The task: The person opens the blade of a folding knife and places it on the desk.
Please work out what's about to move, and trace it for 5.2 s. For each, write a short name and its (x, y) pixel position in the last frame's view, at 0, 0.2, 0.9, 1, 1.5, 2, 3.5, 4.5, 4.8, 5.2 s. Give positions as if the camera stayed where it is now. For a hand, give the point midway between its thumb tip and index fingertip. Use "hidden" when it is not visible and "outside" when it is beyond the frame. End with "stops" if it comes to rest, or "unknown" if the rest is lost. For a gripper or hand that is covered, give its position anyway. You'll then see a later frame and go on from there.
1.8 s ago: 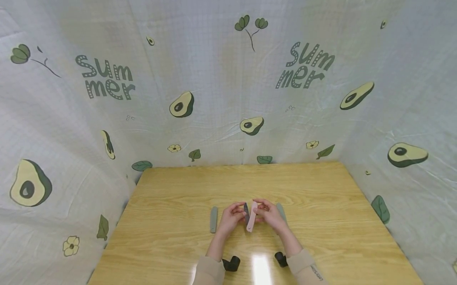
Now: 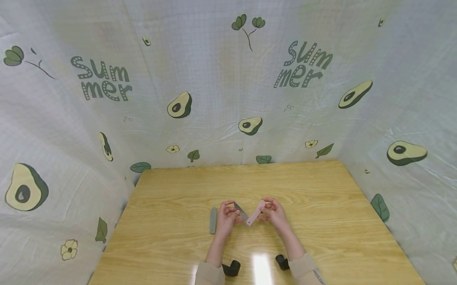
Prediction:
pink folding knife: (254, 216) (254, 215) (254, 213) (255, 213) (254, 211) (251, 209) (245, 202) (248, 206) stops
left hand: (237, 209) (236, 209) (234, 208) (234, 208) (233, 209) (230, 210) (226, 210) (229, 215) (226, 216) (197, 221)
right hand: (263, 206) (264, 206) (266, 206) (267, 206) (269, 207) (269, 207) (269, 204) (267, 209) (267, 209) (236, 217)

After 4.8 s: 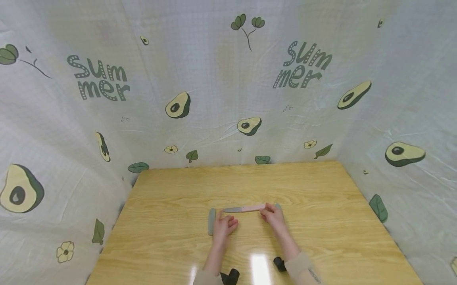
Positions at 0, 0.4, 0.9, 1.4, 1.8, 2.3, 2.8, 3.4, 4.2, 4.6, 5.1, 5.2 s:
green folding knife: (211, 222) (211, 222) (211, 222) (211, 222) (211, 222) (223, 222) (240, 225) (245, 225) stops
left hand: (224, 217) (195, 222) (197, 226) (201, 222) (205, 222) (219, 219) (238, 219) (242, 219) (241, 220) (239, 220) stops
right hand: (265, 210) (235, 218) (218, 218) (217, 218) (217, 217) (223, 214) (240, 214) (246, 214) (247, 216) (249, 215) stops

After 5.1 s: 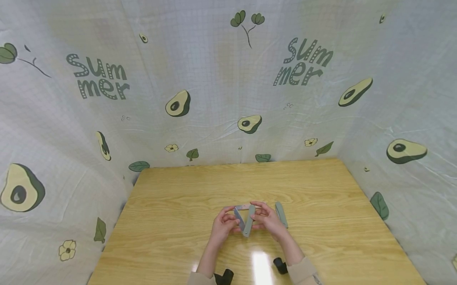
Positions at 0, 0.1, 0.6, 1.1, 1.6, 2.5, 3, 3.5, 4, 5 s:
green folding knife: (248, 224) (249, 224) (249, 223) (249, 222) (249, 220) (250, 219) (249, 219) (249, 218) stops
left hand: (238, 217) (238, 217) (235, 216) (233, 216) (231, 215) (229, 215) (228, 215) (227, 216) stops
right hand: (253, 212) (253, 212) (255, 211) (256, 211) (259, 210) (261, 211) (263, 211) (264, 211) stops

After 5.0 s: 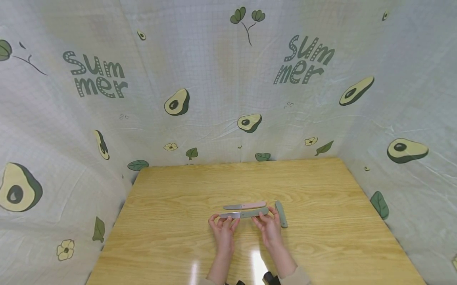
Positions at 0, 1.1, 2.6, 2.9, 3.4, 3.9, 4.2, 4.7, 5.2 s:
green folding knife: (247, 214) (247, 218) (243, 226) stops
green folding knife: (281, 215) (281, 215) (281, 215) (281, 215) (281, 215) (282, 214) (273, 214) (258, 222) (256, 225)
left hand: (225, 219) (223, 225) (272, 212) (277, 210) (278, 210) (280, 208) (272, 208) (258, 215) (254, 220)
right hand: (266, 213) (271, 221) (294, 210) (294, 209) (291, 209) (286, 207) (276, 206) (259, 212) (256, 216)

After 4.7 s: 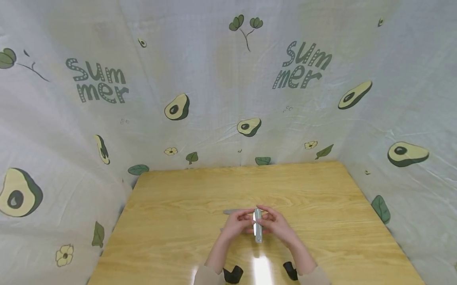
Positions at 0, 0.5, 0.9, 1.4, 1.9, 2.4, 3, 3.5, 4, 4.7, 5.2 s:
left hand: (258, 219) (254, 224) (252, 225) (251, 222) (250, 221) (247, 220) (242, 217) (239, 216) (237, 215) (234, 215) (232, 215)
right hand: (259, 216) (257, 220) (255, 221) (258, 218) (259, 218) (262, 216) (265, 214) (266, 214) (268, 215) (272, 213) (273, 213)

